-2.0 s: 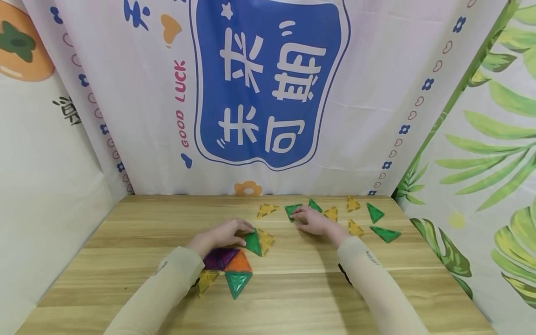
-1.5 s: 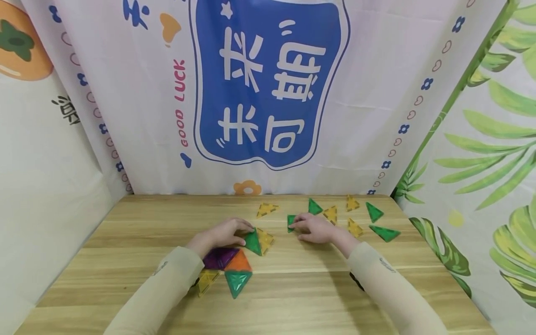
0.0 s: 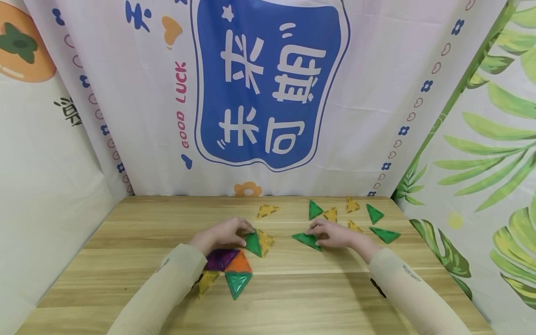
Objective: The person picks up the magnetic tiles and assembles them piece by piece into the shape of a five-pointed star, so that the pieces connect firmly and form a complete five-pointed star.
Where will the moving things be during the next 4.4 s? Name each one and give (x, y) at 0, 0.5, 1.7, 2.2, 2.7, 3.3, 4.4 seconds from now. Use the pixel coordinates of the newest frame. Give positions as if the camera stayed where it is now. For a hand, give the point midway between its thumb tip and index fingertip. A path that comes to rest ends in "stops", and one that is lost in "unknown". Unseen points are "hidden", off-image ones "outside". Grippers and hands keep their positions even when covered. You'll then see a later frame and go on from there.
green triangular magnetic tile: (307, 240) (311, 238) (306, 233) (304, 232) (289, 227) (280, 222) (280, 219)
yellow triangular magnetic tile: (266, 211) (267, 210) (283, 221) (283, 221) (281, 220) (273, 216) (269, 215)
green triangular magnetic tile: (314, 209) (314, 209) (314, 209) (314, 209) (314, 209) (313, 210) (300, 232)
left hand: (244, 237) (253, 220) (271, 234) (271, 229) (268, 229) (263, 227) (261, 225)
right hand: (303, 238) (307, 237) (300, 233) (301, 231) (287, 228) (303, 217) (303, 241)

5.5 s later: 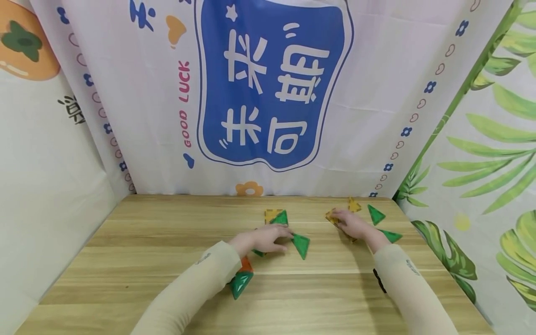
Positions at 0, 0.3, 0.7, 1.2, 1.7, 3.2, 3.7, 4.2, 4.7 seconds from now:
yellow triangular magnetic tile: (332, 217) (330, 222) (328, 230) (326, 245) (325, 245) (320, 259) (310, 257) (304, 253) (301, 251)
left hand: (283, 243) (279, 245) (277, 248) (275, 251) (284, 242) (279, 242) stops
right hand: (327, 218) (326, 223) (323, 232) (323, 243) (322, 240) (313, 258) (304, 258) (296, 250) (294, 249)

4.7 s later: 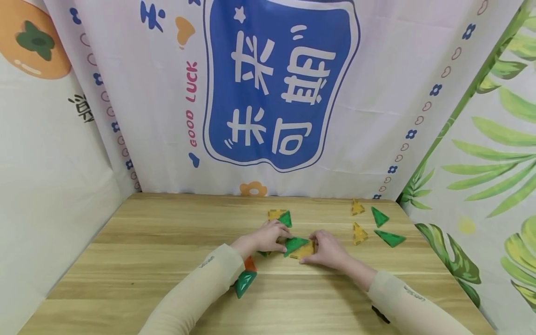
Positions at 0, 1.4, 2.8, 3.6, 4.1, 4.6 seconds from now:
green triangular magnetic tile: (295, 245) (294, 247) (295, 252) (288, 256) stops
yellow triangular magnetic tile: (304, 251) (297, 258) (298, 265) stops
yellow triangular magnetic tile: (358, 233) (359, 232) (316, 230) (315, 232) (315, 232) (311, 232)
yellow triangular magnetic tile: (357, 207) (357, 207) (357, 207) (356, 206) (353, 210) (348, 216)
left hand: (283, 243) (280, 256) (280, 261) (298, 240) (302, 244) (302, 243)
right hand: (297, 249) (347, 231) (308, 227) (344, 214) (343, 216) (339, 221)

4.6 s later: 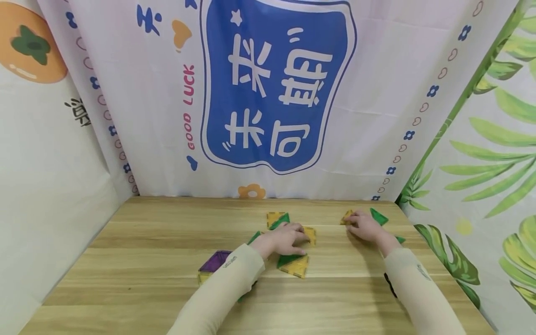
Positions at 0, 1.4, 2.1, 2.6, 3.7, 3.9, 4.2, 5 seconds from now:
yellow triangular magnetic tile: (348, 218) (330, 241) (311, 241) stops
green triangular magnetic tile: (400, 239) (400, 239) (400, 239) (400, 239) (382, 237) (377, 239) (365, 243) (340, 252)
right hand: (338, 223) (326, 240) (308, 243) (310, 238) (374, 239) (368, 240) (358, 243) (334, 252)

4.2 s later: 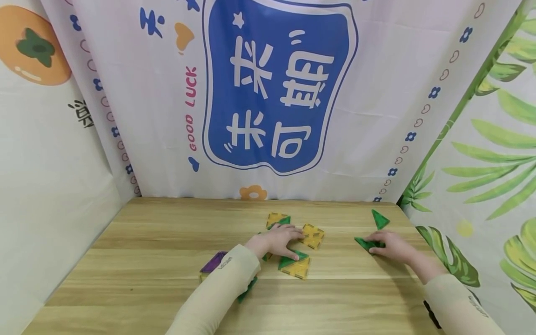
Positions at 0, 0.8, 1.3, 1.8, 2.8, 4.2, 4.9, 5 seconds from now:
green triangular magnetic tile: (367, 245) (341, 254) (345, 256) (345, 256) (348, 257) (346, 255) stops
green triangular magnetic tile: (379, 220) (379, 220) (379, 220) (378, 220) (360, 230) (345, 245) (349, 246) (349, 246)
right hand: (359, 244) (336, 254) (357, 229) (367, 227) (354, 232) (342, 246) (322, 232) (316, 232)

